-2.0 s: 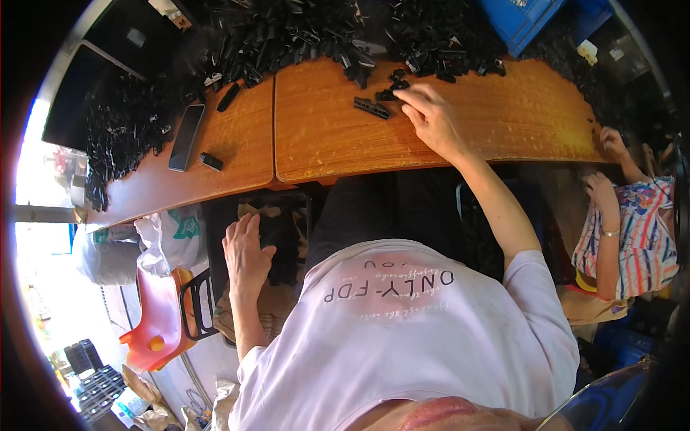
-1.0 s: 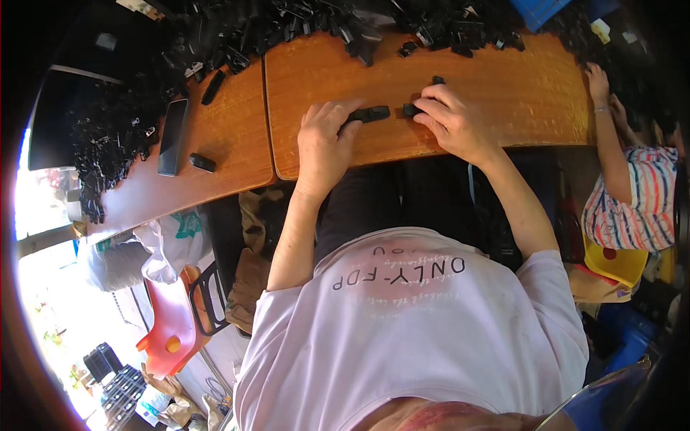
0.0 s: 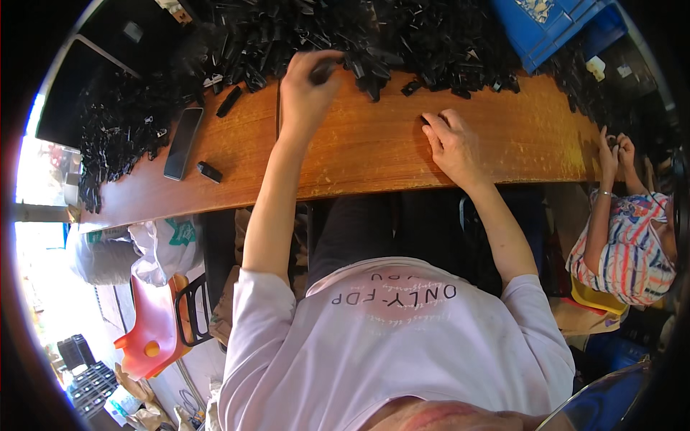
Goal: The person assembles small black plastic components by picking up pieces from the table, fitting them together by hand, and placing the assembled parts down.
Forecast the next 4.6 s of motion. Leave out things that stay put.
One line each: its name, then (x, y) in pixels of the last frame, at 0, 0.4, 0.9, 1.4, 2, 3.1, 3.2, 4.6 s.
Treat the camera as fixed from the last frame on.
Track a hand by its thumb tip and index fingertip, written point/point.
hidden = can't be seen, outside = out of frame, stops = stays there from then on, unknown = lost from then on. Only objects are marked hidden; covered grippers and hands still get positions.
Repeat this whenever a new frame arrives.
black plastic clip body: (321, 73) (342, 105) (338, 151) (363, 160) (357, 163) hidden hidden hidden
small black plastic piece: (427, 121) (426, 134) (423, 136) (411, 146) (400, 154) hidden hidden hidden
black plastic clip body: hidden (355, 113) (342, 130) (375, 152) (379, 155) hidden hidden hidden
black plastic clip body: hidden hidden (326, 117) (326, 117) (326, 117) (341, 129) (348, 134) (358, 102)
left hand: (327, 84)/(335, 54) (330, 110)/(351, 90) (342, 146)/(328, 127) (360, 149)/(370, 129) (363, 159)/(373, 144) (333, 136)/(325, 111) (337, 139)/(333, 115) (347, 95)/(368, 82)
right hand: (426, 128)/(428, 114) (430, 132)/(428, 124) (422, 142)/(426, 132) (410, 155)/(412, 144) (407, 165)/(408, 155) (421, 134)/(417, 127) (420, 135)/(418, 128) (402, 108)/(401, 97)

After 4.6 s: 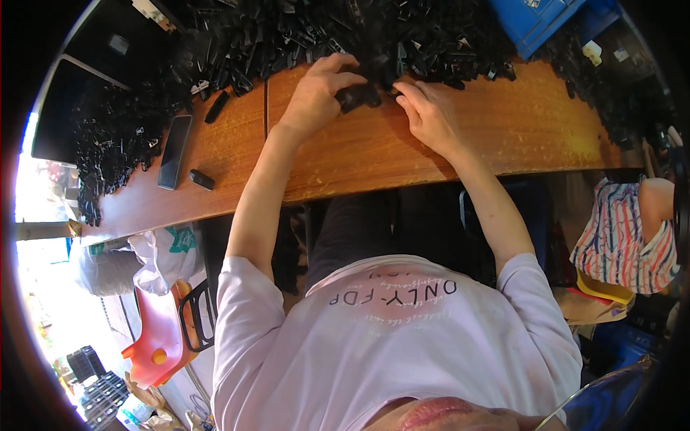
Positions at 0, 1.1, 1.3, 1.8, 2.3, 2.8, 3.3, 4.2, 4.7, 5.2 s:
black plastic clip body: (350, 97) (259, 131) (254, 141) (308, 145) (308, 160) (322, 155) (250, 259) hidden hidden hidden
small black plastic piece: hidden (400, 117) (401, 116) (365, 137) (351, 146) hidden hidden hidden hidden hidden
black plastic clip body: hidden (278, 144) (268, 147) (324, 154) (332, 150) hidden hidden hidden hidden hidden
small black plastic piece: hidden hidden (233, 140) (233, 140) (233, 140) (233, 140) (233, 140) (392, 142) (389, 141) (362, 135)
black plastic clip body: (202, 179) (202, 179) (202, 179) (202, 179) (202, 179) (202, 179) (202, 179) (229, 96) (316, 125) (336, 137)
left hand: (340, 90)/(360, 76) (265, 125)/(261, 110) (262, 136)/(261, 121) (305, 147)/(314, 122) (321, 157)/(325, 134) (329, 158)/(330, 134) (264, 255)/(244, 237) (225, 98)/(220, 98) (321, 123)/(312, 105) (333, 144)/(342, 123)
right hand: (398, 102)/(396, 90) (392, 123)/(396, 110) (394, 121)/(398, 108) (364, 146)/(368, 134) (352, 156)/(357, 145) (346, 154)/(354, 152) (277, 137)/(253, 135) (384, 147)/(384, 132) (390, 145)/(392, 130) (363, 143)/(368, 132)

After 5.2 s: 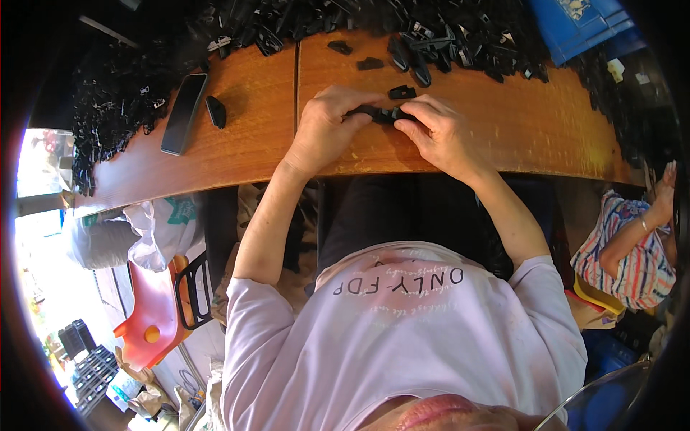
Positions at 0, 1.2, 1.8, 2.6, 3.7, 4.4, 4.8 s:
small black plastic piece: (402, 93) hidden (402, 113) (403, 115) (384, 125) hidden hidden
black plastic clip body: hidden hidden (271, 100) (238, 111) (337, 143) (340, 144) (343, 144)
black plastic clip body: hidden hidden hidden (254, 115) (362, 133) (369, 136) (371, 136)
left hand: (366, 119)/(379, 98) (283, 42)/(264, 29) (287, 95)/(277, 86) (245, 113)/(233, 101) (337, 142)/(341, 127) (342, 144)/(345, 130) (344, 144)/(350, 129)
right hand: (400, 122)/(405, 111) (397, 109)/(398, 101) (401, 123)/(402, 98) (399, 125)/(403, 109) (392, 134)/(393, 120) (412, 134)/(408, 120) (380, 145)/(390, 131)

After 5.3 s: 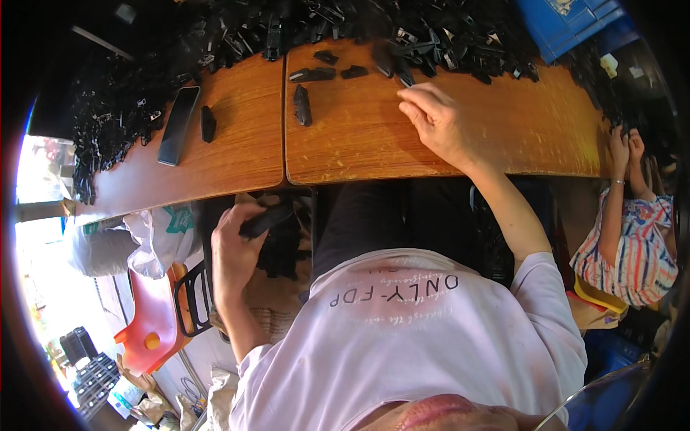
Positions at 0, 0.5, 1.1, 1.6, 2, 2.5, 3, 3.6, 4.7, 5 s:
small black plastic piece: (354, 72) (355, 92) (388, 122) (366, 117) hidden hidden hidden hidden hidden hidden
small black plastic piece: (326, 57) (326, 57) (326, 57) (326, 57) (326, 57) (357, 83) (389, 111) hidden hidden hidden
black plastic clip body: (302, 106) (307, 111) (345, 112) (343, 121) (335, 121) (267, 98) (334, 121) (341, 128) hidden hidden
black plastic clip body: (313, 74) (313, 74) (313, 74) (313, 74) (313, 74) (313, 74) (361, 117) (366, 126) hidden hidden
left hand: (265, 230)/(258, 208) (296, 113)/(305, 89) (331, 118)/(340, 90) (333, 128)/(343, 104) (333, 127)/(342, 101) (288, 92)/(272, 76) (342, 123)/(349, 100) (350, 133)/(356, 107) (381, 59)/(369, 49) (364, 101)/(369, 92)
right hand: (390, 115)/(392, 100) (360, 98)/(355, 87) (391, 122)/(391, 112) (373, 128)/(375, 115) (348, 127)/(356, 121) (331, 65)/(321, 52) (395, 120)/(401, 112) (378, 130)/(386, 122) (446, 114)/(445, 108) (442, 114)/(447, 107)

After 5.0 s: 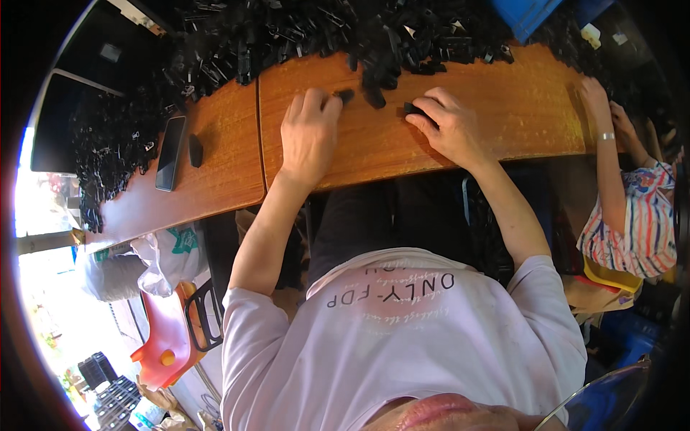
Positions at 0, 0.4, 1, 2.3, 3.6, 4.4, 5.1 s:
small black plastic piece: (415, 110) (381, 120) hidden hidden hidden hidden hidden
black plastic clip body: (340, 98) (352, 127) (348, 131) (359, 149) (380, 142) (292, 124) (292, 124)
black plastic clip body: hidden hidden hidden (378, 134) (392, 134) (388, 96) (382, 114)
small black plastic piece: hidden hidden hidden (415, 124) (403, 137) hidden hidden
black plastic clip body: hidden hidden hidden (408, 93) (408, 93) (410, 90) (402, 120)
small black plastic piece: hidden hidden hidden (422, 81) (422, 81) (445, 91) (430, 110)
left hand: (335, 110)/(338, 100) (340, 135)/(343, 114) (343, 138)/(348, 112) (373, 149)/(376, 120) (380, 146)/(393, 120) (378, 100)/(381, 84) (382, 121)/(384, 104)
right hand: (415, 111)/(419, 103) (380, 130)/(384, 113) (364, 138)/(371, 130) (421, 133)/(422, 116) (401, 145)/(414, 142) (434, 98)/(435, 80) (431, 117)/(436, 104)

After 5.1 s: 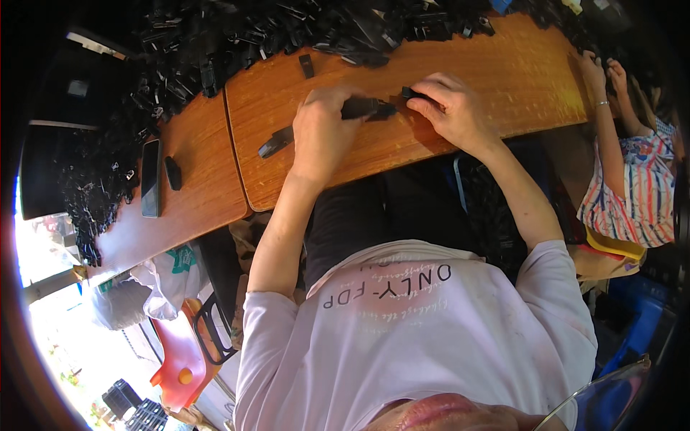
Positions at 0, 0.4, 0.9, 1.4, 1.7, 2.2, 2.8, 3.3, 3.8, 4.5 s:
black plastic clip body: (358, 108) (355, 125) (346, 124) (252, 161) stops
black plastic clip body: (381, 110) (375, 115) (357, 113) hidden hidden hidden hidden hidden hidden hidden
small black plastic piece: (411, 95) (396, 108) hidden hidden hidden hidden hidden hidden hidden hidden
black plastic clip body: hidden hidden hidden (366, 56) (373, 58) (344, 89) (358, 106) (353, 109) hidden hidden
small black plastic piece: hidden hidden hidden hidden hidden (396, 82) (395, 87) (365, 105) hidden hidden
left hand: (360, 113)/(359, 94) (348, 130)/(360, 105) (341, 127)/(350, 96) (311, 94)/(319, 51) (358, 72)/(369, 48) (338, 101)/(335, 88) (340, 115)/(344, 91) (346, 117)/(353, 94) (244, 132)/(243, 108) (275, 103)/(291, 69)
right hand: (413, 102)/(416, 87) (399, 118)/(401, 104) (369, 116)/(375, 111) (422, 45)/(426, 37) (402, 82)/(412, 75) (406, 105)/(395, 99) (398, 91)/(392, 77) (367, 113)/(380, 112) (430, 91)/(425, 74) (384, 102)/(382, 90)

